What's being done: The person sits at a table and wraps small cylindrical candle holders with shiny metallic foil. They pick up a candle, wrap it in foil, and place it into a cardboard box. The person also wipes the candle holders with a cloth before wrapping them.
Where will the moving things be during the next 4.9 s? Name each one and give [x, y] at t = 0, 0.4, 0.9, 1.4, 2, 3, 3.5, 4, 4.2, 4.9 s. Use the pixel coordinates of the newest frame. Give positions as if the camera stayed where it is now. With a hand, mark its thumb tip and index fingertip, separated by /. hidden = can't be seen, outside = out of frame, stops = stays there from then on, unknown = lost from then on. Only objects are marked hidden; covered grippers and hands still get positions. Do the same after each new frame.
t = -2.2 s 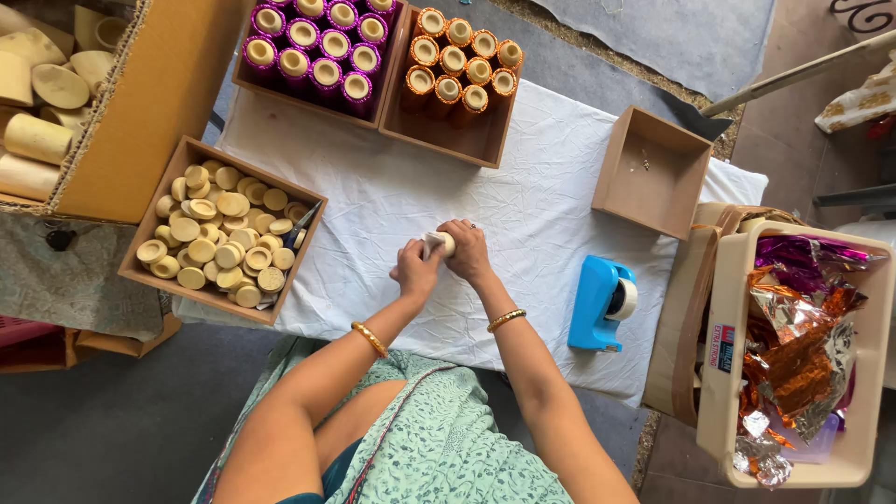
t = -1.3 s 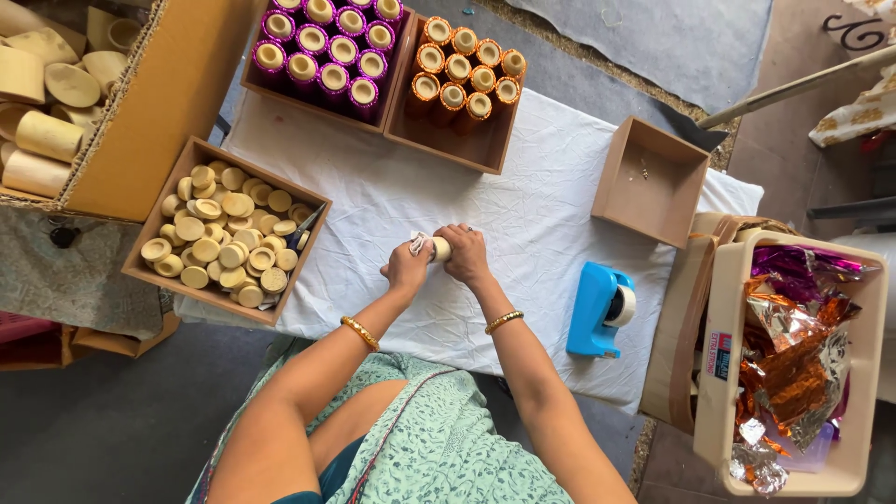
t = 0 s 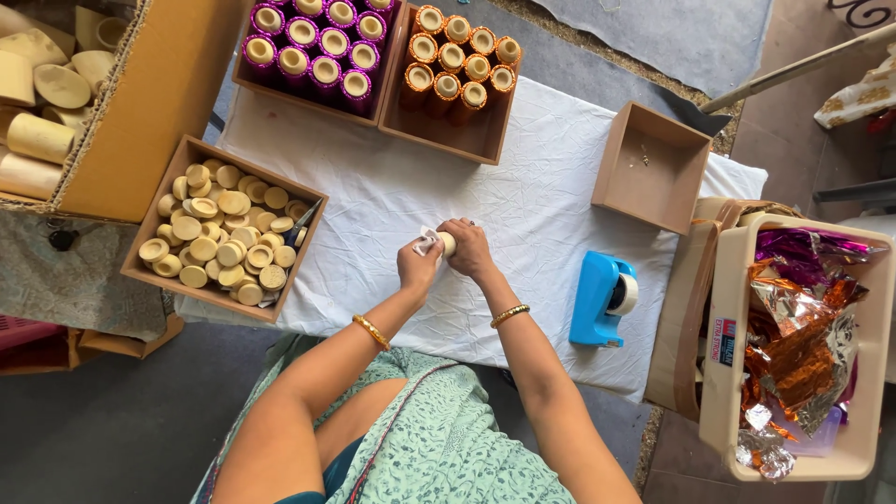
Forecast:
cream cylindrical candle holder: [445, 244] [447, 245] [441, 248] [452, 236] hidden hidden hidden hidden [420, 208] [412, 212]
small white wiping cloth: [426, 242] [434, 247] [419, 245] [447, 235] [451, 228] [444, 219] [437, 223] [428, 222] [406, 183] [410, 222]
left hand: [442, 243]/[438, 242] [417, 251]/[434, 250] [432, 247]/[427, 244] [440, 252]/[449, 244] [443, 225]/[452, 222] [435, 224]/[445, 209] [426, 220]/[431, 201] [413, 226]/[428, 216] [400, 204]/[412, 190] [409, 230]/[418, 228]
right hand: [446, 248]/[439, 235] [444, 250]/[443, 238] [442, 255]/[435, 241] [440, 252]/[444, 218] outside [663, 435]/[657, 435] [425, 238]/[444, 198] [418, 221]/[423, 198] [415, 219]/[422, 194] [415, 220]/[411, 200]

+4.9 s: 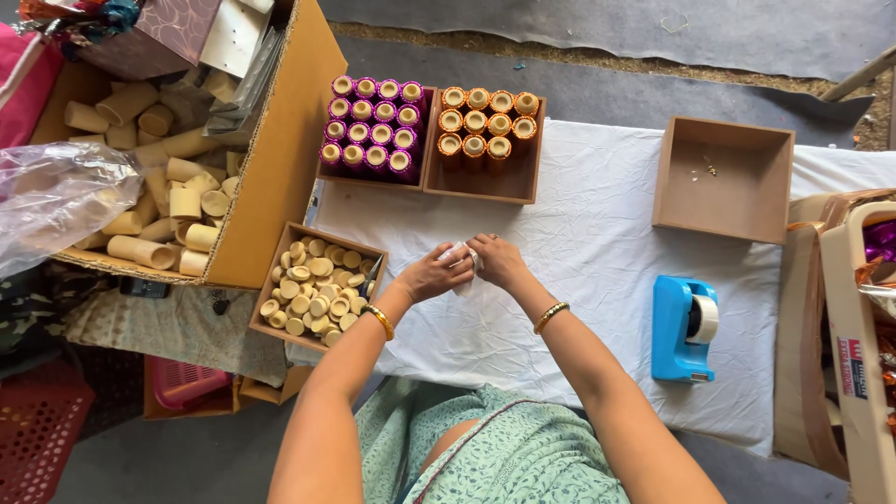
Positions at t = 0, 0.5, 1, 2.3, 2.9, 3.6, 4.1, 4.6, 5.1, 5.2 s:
cream cylindrical candle holder: [473, 259] [464, 261] [469, 269] [484, 270] [493, 272] [494, 279] stops
small white wiping cloth: [459, 266] [448, 264] [464, 269] [468, 268] [485, 268] [485, 273] [480, 274] [484, 277] stops
left hand: [460, 273]/[466, 270] [461, 264]/[446, 265] [466, 291]/[468, 287] [477, 278]/[472, 266] [495, 289]/[501, 277] [501, 301]/[510, 288] [497, 302]/[508, 292] [497, 299]/[515, 284] [505, 299]/[513, 282] [506, 304]/[520, 288]
right hand: [478, 266]/[470, 249] [472, 272]/[462, 252] [468, 271]/[463, 261] [476, 285]/[475, 264] [481, 286]/[482, 273] [483, 293]/[483, 278] stops

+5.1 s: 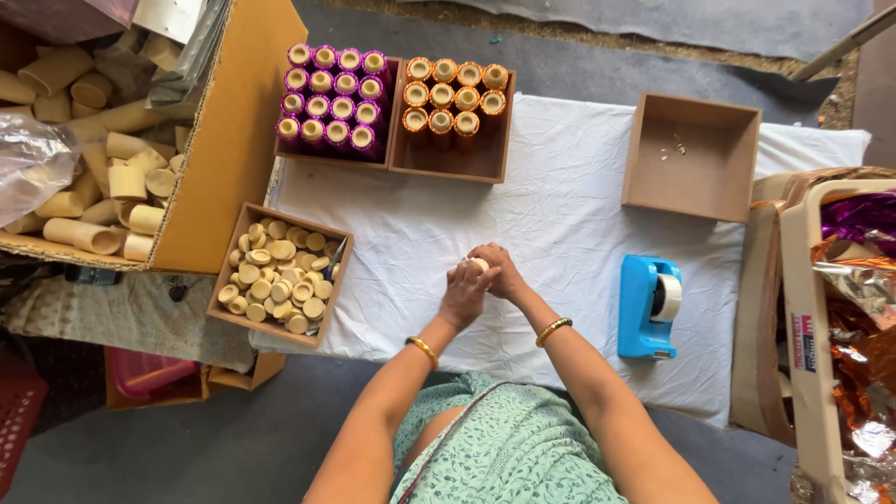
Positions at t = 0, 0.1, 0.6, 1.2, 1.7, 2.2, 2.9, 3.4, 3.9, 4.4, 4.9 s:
cream cylindrical candle holder: [479, 265] [476, 263] [481, 273] [478, 268] [474, 263] [478, 258] [474, 273] [485, 276] [488, 263] [513, 267] [488, 259]
small white wiping cloth: [466, 262] [467, 263] [469, 267] hidden hidden [466, 252] hidden hidden hidden [446, 270] [493, 258]
left hand: [483, 281]/[491, 264] [484, 287]/[498, 270] [485, 295]/[504, 283] [488, 288]/[500, 274] [479, 285]/[496, 269] [482, 281]/[499, 259] [485, 270]/[485, 258] [490, 288]/[503, 273] [483, 286]/[498, 265] [433, 266]/[428, 257] [501, 305]/[508, 277]
right hand: [469, 274]/[469, 259] [466, 278]/[466, 262] [470, 280]/[473, 270] [463, 281]/[467, 271] [468, 273]/[467, 262] [470, 273]/[469, 258] [471, 275]/[474, 259] [473, 276]/[478, 264] [480, 274]/[481, 260] [502, 275]/[519, 258] [509, 279]/[514, 276]

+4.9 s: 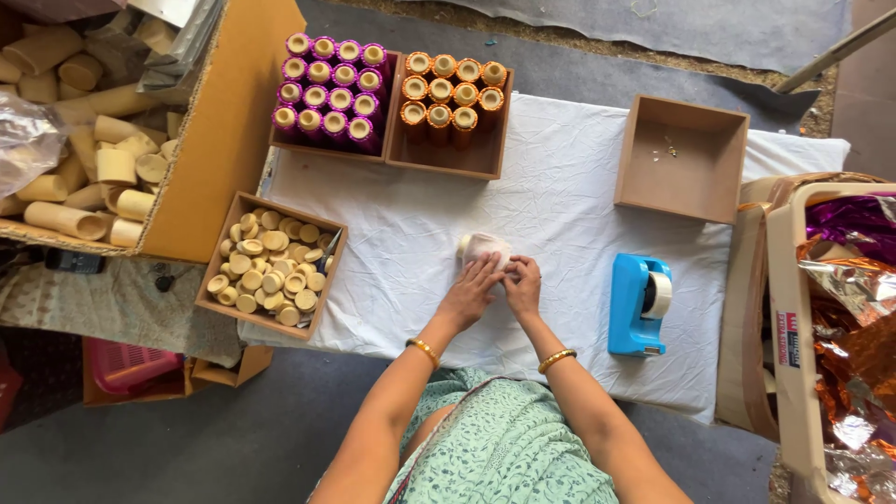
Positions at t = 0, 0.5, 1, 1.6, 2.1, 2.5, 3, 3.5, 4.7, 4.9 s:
cream cylindrical candle holder: [480, 252] [476, 260] [482, 273] [475, 277] [477, 274] [467, 273] [482, 293] [470, 290] [510, 205] [510, 205]
small white wiping cloth: [486, 251] [495, 269] [465, 277] [458, 272] hidden hidden hidden hidden [462, 274] [472, 247]
left hand: [493, 297]/[500, 270] [497, 269]/[500, 251] [465, 276]/[468, 257] [457, 274]/[458, 262] [472, 258]/[473, 261] [496, 268]/[497, 273] [484, 281]/[486, 282] [463, 264]/[473, 275] [461, 268]/[457, 260] [414, 250]/[412, 243]
right hand: [501, 272]/[506, 269] [500, 279]/[499, 273] [487, 286]/[496, 281] [484, 294]/[492, 288] [490, 287]/[490, 283] [488, 294]/[486, 285] [482, 304]/[491, 301] [484, 301]/[484, 302] [463, 272]/[470, 243] [474, 259]/[471, 248]

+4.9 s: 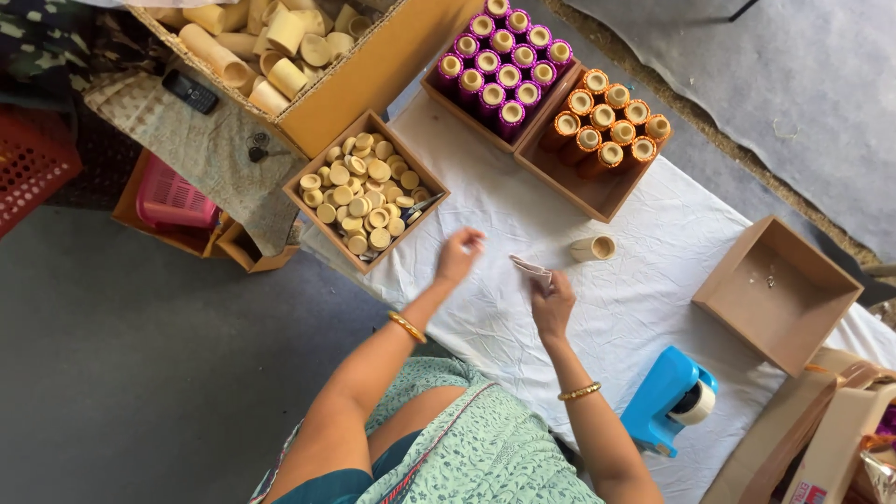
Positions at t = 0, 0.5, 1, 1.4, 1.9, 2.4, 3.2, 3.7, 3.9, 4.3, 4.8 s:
small white wiping cloth: [532, 272] [536, 272] [528, 296] [515, 293] [513, 299] [534, 295] [564, 282] [534, 304] [555, 285] [534, 292] [531, 275]
small round wooden lid: hidden hidden [509, 283] hidden hidden hidden [526, 286] [525, 291] [527, 290] hidden hidden
left hand: [481, 246]/[482, 239] [409, 205]/[416, 199] [508, 275]/[508, 270] [506, 293]/[513, 279] [500, 294]/[516, 285] [526, 288]/[543, 257] [524, 297]/[532, 258] [517, 287]/[532, 265] [527, 294]/[533, 272] stops
right hand: [528, 284]/[530, 272] [540, 287]/[537, 265] [535, 313]/[530, 291] [528, 307]/[523, 283] [519, 307]/[512, 299] [534, 299]/[538, 287] [560, 288]/[562, 280] [537, 320]/[541, 294] [555, 304]/[560, 281] [532, 305]/[536, 288] [531, 293]/[527, 277]

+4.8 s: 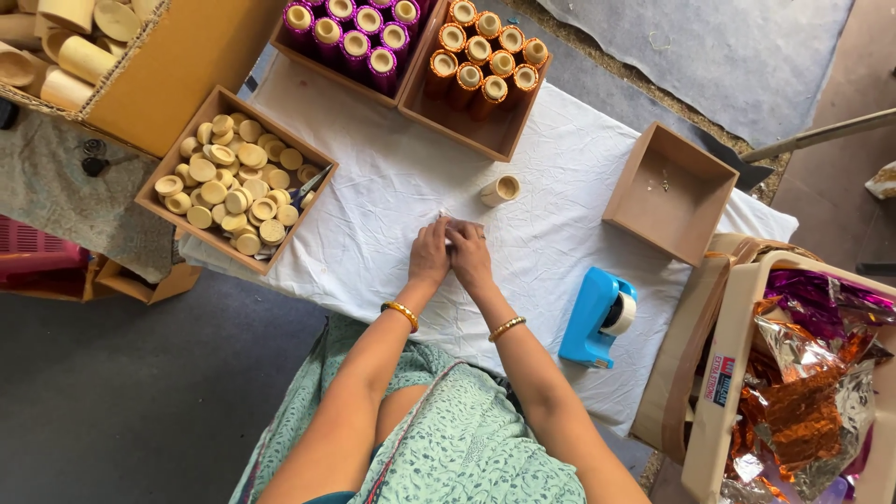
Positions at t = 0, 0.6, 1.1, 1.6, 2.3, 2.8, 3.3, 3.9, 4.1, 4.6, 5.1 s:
small white wiping cloth: [447, 227] [453, 227] [481, 224] [481, 257] [483, 261] [462, 245] [454, 243] [456, 235] [455, 241] [453, 242] [443, 250]
left hand: [449, 243]/[447, 219] [449, 242]/[447, 212] [449, 249]/[447, 211] [445, 247]/[461, 210] [444, 242]/[454, 215] [450, 246]/[455, 229] [452, 238]/[455, 226] [444, 247]/[454, 227] [445, 246]/[456, 228] [446, 243]/[451, 229] [429, 243]/[439, 227]
right hand: [451, 244]/[443, 230] [453, 243]/[447, 228] [481, 246]/[486, 222] [475, 274]/[477, 256] [476, 273]/[479, 269] [467, 267]/[469, 243] [460, 255]/[455, 238] [463, 245]/[460, 239] [463, 249]/[454, 240] [455, 249]/[454, 236] [484, 287]/[485, 258]

